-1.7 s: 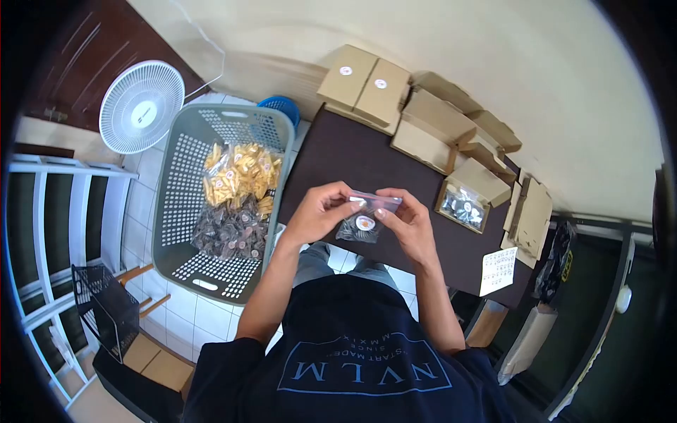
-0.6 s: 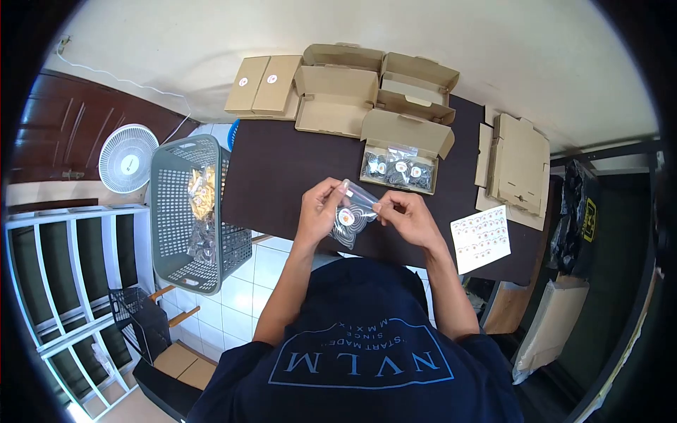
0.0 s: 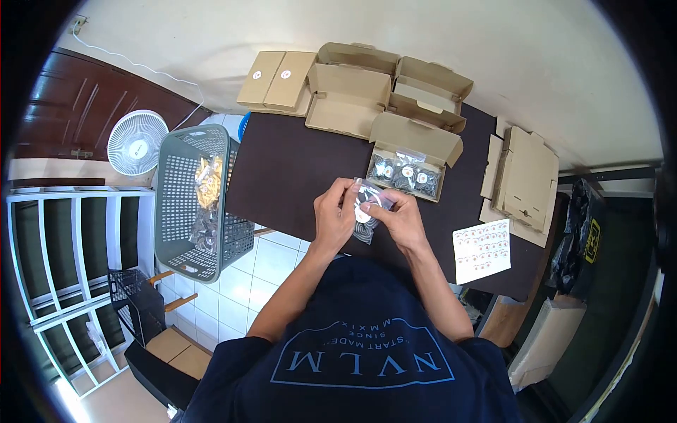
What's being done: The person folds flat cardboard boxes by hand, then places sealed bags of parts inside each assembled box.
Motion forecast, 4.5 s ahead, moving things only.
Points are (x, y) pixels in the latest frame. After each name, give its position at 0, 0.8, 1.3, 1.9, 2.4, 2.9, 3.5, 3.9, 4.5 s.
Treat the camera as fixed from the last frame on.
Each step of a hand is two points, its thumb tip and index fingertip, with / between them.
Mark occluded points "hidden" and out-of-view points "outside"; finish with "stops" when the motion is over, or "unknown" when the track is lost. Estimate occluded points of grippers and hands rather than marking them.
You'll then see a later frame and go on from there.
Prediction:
clear zip bag of dark pieces: (367, 208) (351, 210) (347, 208) (311, 175) (289, 164) (314, 119) (328, 113) (318, 108) (317, 109)
left hand: (357, 185)/(357, 188) (336, 185)/(339, 194) (335, 185)/(338, 194) (308, 181)/(310, 171) (290, 172)/(291, 161) (269, 153)/(270, 140) (228, 165)/(230, 161) (227, 169)/(229, 164) (190, 179)/(191, 176)
right hand: (363, 209)/(364, 201) (376, 219)/(371, 207) (356, 208)/(352, 202) (316, 177)/(314, 173) (297, 165)/(300, 158) (325, 115)/(329, 110) (331, 111)/(343, 106) (318, 120)/(326, 109) (356, 119)/(364, 121)

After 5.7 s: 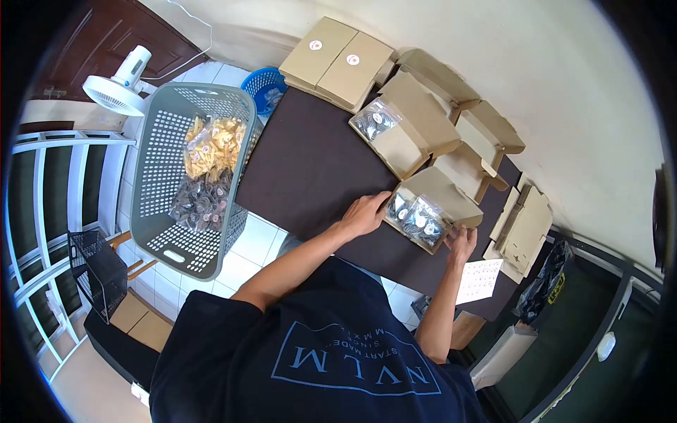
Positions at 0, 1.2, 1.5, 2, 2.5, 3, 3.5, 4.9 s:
open cardboard box filled with bags: (425, 215) (323, 132) (311, 117) stops
clear zip bag of dark pieces: hidden hidden hidden hidden (205, 208) (197, 193) (304, 182) (379, 264)
left hand: (385, 209)/(389, 193) (275, 146)/(277, 132) (264, 122)/(264, 111) (190, 186)/(189, 183) (215, 205)/(200, 211) (192, 190)/(185, 189) (259, 181)/(287, 188) (380, 241)/(376, 250)
right hand: (464, 224)/(465, 221) (371, 126)/(374, 127) (359, 118)/(363, 116) (366, 146)/(377, 140) (374, 195)/(379, 192) (317, 187)/(320, 171) (311, 185)/(308, 173) (386, 252)/(383, 250)

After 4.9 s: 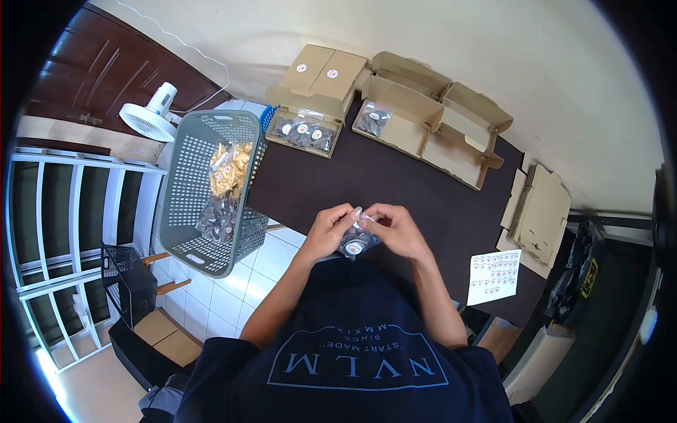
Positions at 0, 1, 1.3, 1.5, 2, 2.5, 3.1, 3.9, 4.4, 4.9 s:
clear zip bag of dark pieces: (358, 237) (345, 207) (358, 179) (376, 165) (410, 133) (411, 130) (407, 132) (399, 132) (405, 137) (405, 137)
left hand: (356, 214)/(356, 225) (340, 183)/(338, 199) (334, 154)/(345, 166) (340, 162)/(341, 154) (307, 189)/(310, 190) (379, 131)/(379, 123) (372, 127)/(385, 117) (358, 154)/(363, 143) (207, 232)/(204, 224) (227, 231)/(229, 232)
right hand: (362, 223)/(360, 223) (372, 221)/(376, 223) (363, 198)/(373, 184) (386, 180)/(390, 168) (416, 136)/(423, 133) (426, 128)/(424, 120) (424, 128)/(417, 124) (406, 143)/(405, 129) (400, 140)/(401, 127) (368, 184)/(371, 177)

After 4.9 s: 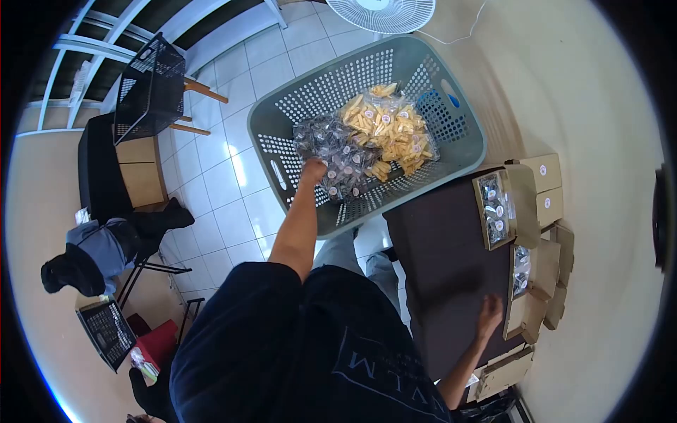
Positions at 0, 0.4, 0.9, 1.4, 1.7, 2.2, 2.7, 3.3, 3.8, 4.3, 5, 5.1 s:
clear zip bag of dark pieces: hidden hidden hidden (376, 171) (451, 253) (493, 350) (483, 336) (491, 313) (493, 308) (504, 303) stops
left hand: (325, 168)/(326, 169) (335, 162)/(332, 155) (305, 143)/(288, 126) (365, 166)/(366, 154) (446, 239)/(451, 229) (507, 332)/(503, 331) (498, 320)/(496, 322) (504, 306)/(498, 308) (505, 298)/(500, 300) (518, 282)/(513, 287) (519, 283)/(512, 282) (517, 282)/(511, 280)
right hand: (487, 298)/(492, 293) (422, 323)/(423, 321) (426, 321)/(426, 319) (434, 244)/(449, 230) (490, 290)/(505, 262) (505, 348)/(503, 346) (498, 334)/(497, 333) (503, 311)/(497, 315) (505, 308)/(500, 311) (519, 312)/(513, 314) (500, 305)/(504, 300) (499, 303)/(502, 299)

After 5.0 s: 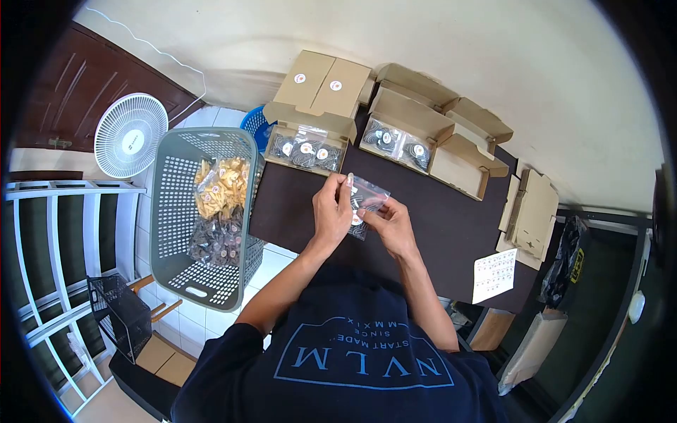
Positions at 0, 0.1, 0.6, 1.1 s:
clear zip bag of dark pieces: (363, 205) (362, 204) (397, 166) (400, 139)
left hand: (348, 179)/(347, 185) (348, 179)/(346, 184) (344, 175)/(339, 167) (325, 186)/(322, 177)
right hand: (359, 213)/(361, 204) (359, 213)/(360, 205) (402, 165)/(406, 159) (402, 142)/(417, 136)

